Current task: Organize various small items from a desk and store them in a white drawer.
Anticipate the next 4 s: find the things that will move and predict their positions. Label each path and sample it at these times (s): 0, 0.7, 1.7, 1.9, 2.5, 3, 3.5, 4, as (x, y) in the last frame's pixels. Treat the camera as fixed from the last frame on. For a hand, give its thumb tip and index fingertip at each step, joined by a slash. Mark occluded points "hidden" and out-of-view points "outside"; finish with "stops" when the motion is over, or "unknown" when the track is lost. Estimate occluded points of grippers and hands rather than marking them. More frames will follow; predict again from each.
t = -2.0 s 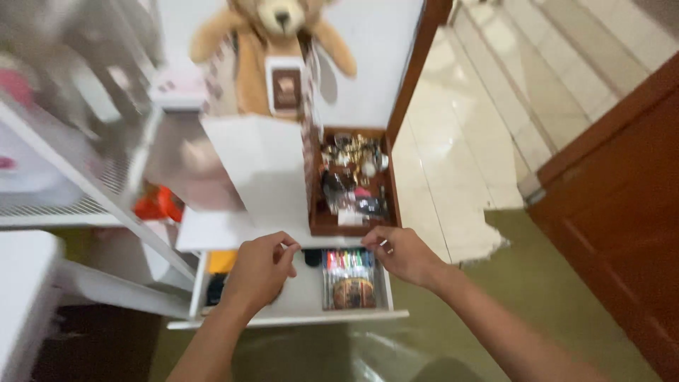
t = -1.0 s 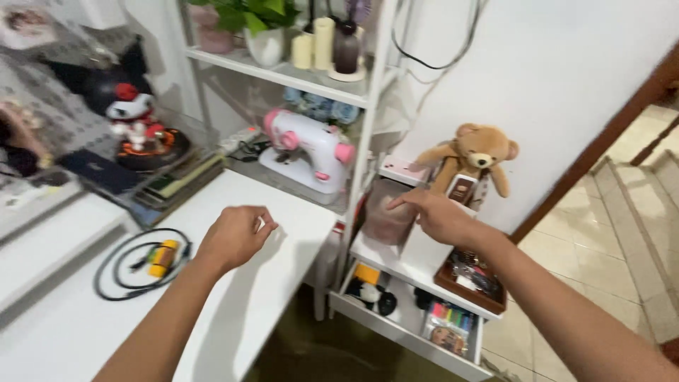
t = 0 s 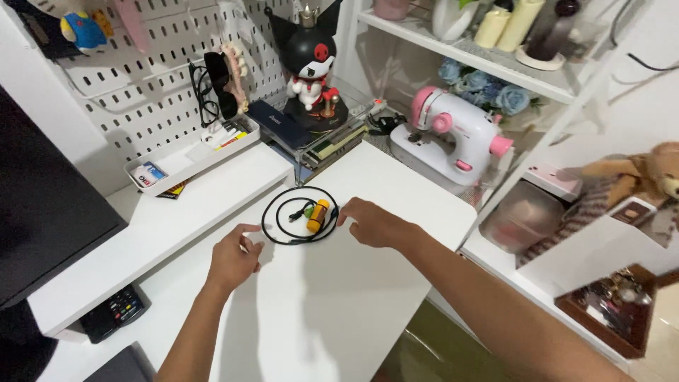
yellow barrel toy with green figure: (317, 214) (322, 215) (321, 214) (316, 211) (304, 234) (385, 226) (602, 237) outside
left hand: (262, 246)/(259, 234) (293, 232)/(293, 223) (303, 209)/(310, 220) (307, 204)/(313, 211) (300, 214)/(336, 218) (388, 201)/(425, 210) (616, 196)/(667, 228) outside
right hand: (357, 228)/(342, 227) (341, 204)/(324, 197) (334, 202)/(329, 188) (333, 204)/(330, 190) (321, 240)/(310, 220) (406, 225)/(394, 213) (661, 231)/(620, 220) outside

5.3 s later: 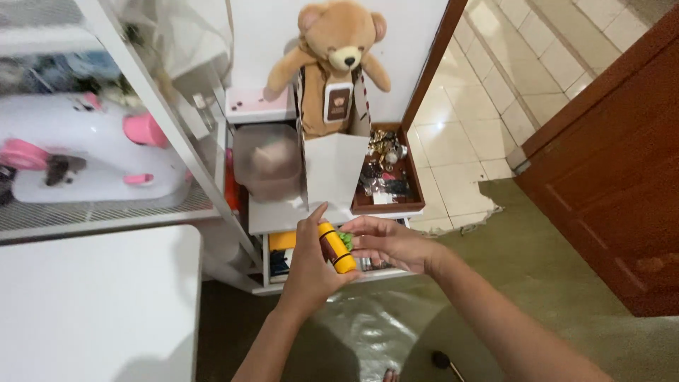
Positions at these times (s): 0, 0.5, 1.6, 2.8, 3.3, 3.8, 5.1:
yellow barrel toy with green figure: (336, 247) (323, 260) (325, 271) (324, 272) (314, 273) stops
left hand: (365, 278)/(326, 204) (322, 251)/(329, 252) (315, 273)/(317, 268) (315, 274)/(316, 269) (301, 269)/(305, 262) (269, 231)/(272, 227) outside
right hand: (356, 242)/(343, 231) (334, 264)/(328, 253) (328, 270)/(327, 263) (327, 270)/(331, 267) (347, 257)/(346, 260) (313, 218)/(310, 221) outside

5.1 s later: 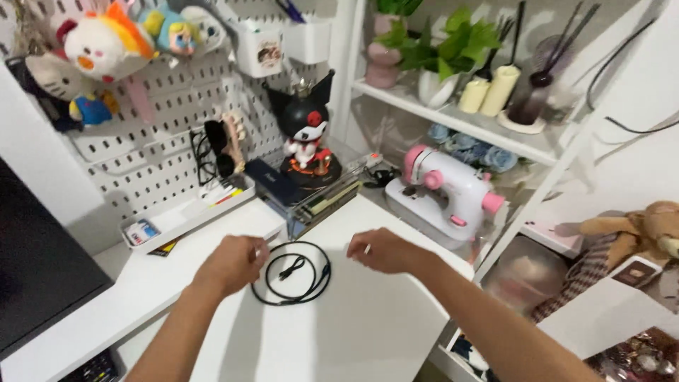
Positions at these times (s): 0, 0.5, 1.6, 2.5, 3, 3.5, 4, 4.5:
small bundled black cable: (292, 267) (292, 267) (298, 259) (561, 302) outside outside outside outside
left hand: (266, 255)/(265, 258) (255, 303)/(257, 287) (247, 332)/(258, 280) (413, 309)/(412, 297) (506, 366)/(507, 360) outside/(531, 380) outside/(534, 370) outside/(536, 373)
right hand: (357, 258)/(353, 256) (311, 279)/(304, 271) (300, 263)/(296, 259) (564, 307)/(562, 295) outside outside outside outside

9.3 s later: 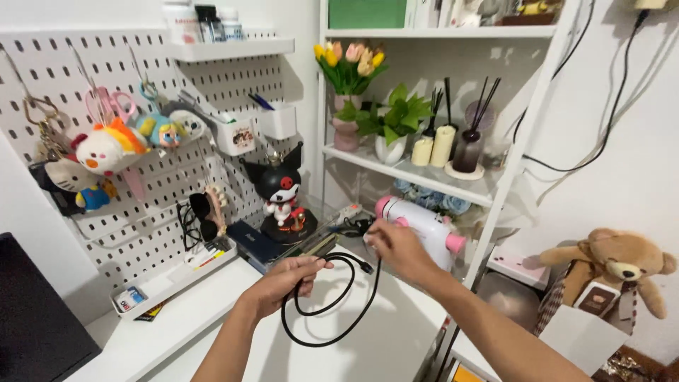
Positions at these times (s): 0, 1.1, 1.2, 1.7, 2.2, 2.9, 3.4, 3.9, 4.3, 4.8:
large coiled black cable: (330, 297) (436, 262) (440, 261) (431, 216) (538, 208) (539, 346) outside outside outside outside
left hand: (323, 264)/(333, 271) (455, 224)/(477, 234) (453, 225)/(477, 235) (441, 193)/(455, 198) (576, 174)/(569, 230) (530, 319)/(533, 337) outside outside outside outside
right hand: (373, 238)/(371, 236) (567, 254)/(548, 250) (546, 275)/(535, 262) (558, 300)/(538, 291) (618, 255)/(588, 256) (605, 331)/(596, 338) outside outside outside outside

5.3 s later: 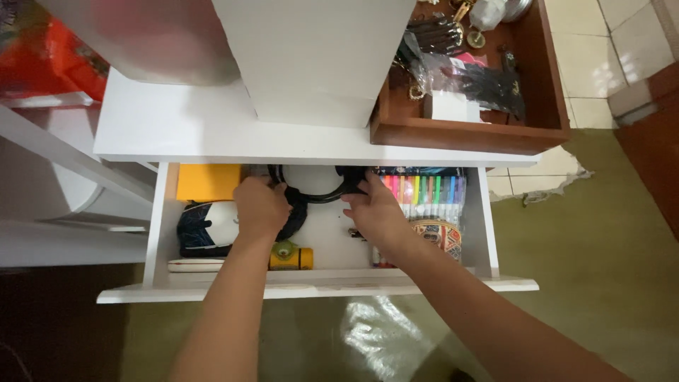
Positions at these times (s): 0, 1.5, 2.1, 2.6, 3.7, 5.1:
small bundled black cable: (354, 233) (351, 208) (304, 166) hidden hidden hidden
large coiled black cable: (316, 180) (323, 181) (321, 183) (335, 177) hidden hidden
white drawer: (321, 229) (321, 229) (321, 229) (321, 229) (338, 195) (326, 161)
left hand: (289, 188)/(281, 194) (302, 178)/(288, 179) (299, 182)/(278, 186) (297, 183)/(281, 169) (286, 232)/(295, 167) (266, 152)/(271, 130)
right hand: (355, 202)/(366, 170) (348, 221)/(349, 207) (339, 190)/(334, 185) (317, 230)/(321, 211) (354, 226)/(336, 194) (375, 162)/(357, 140)

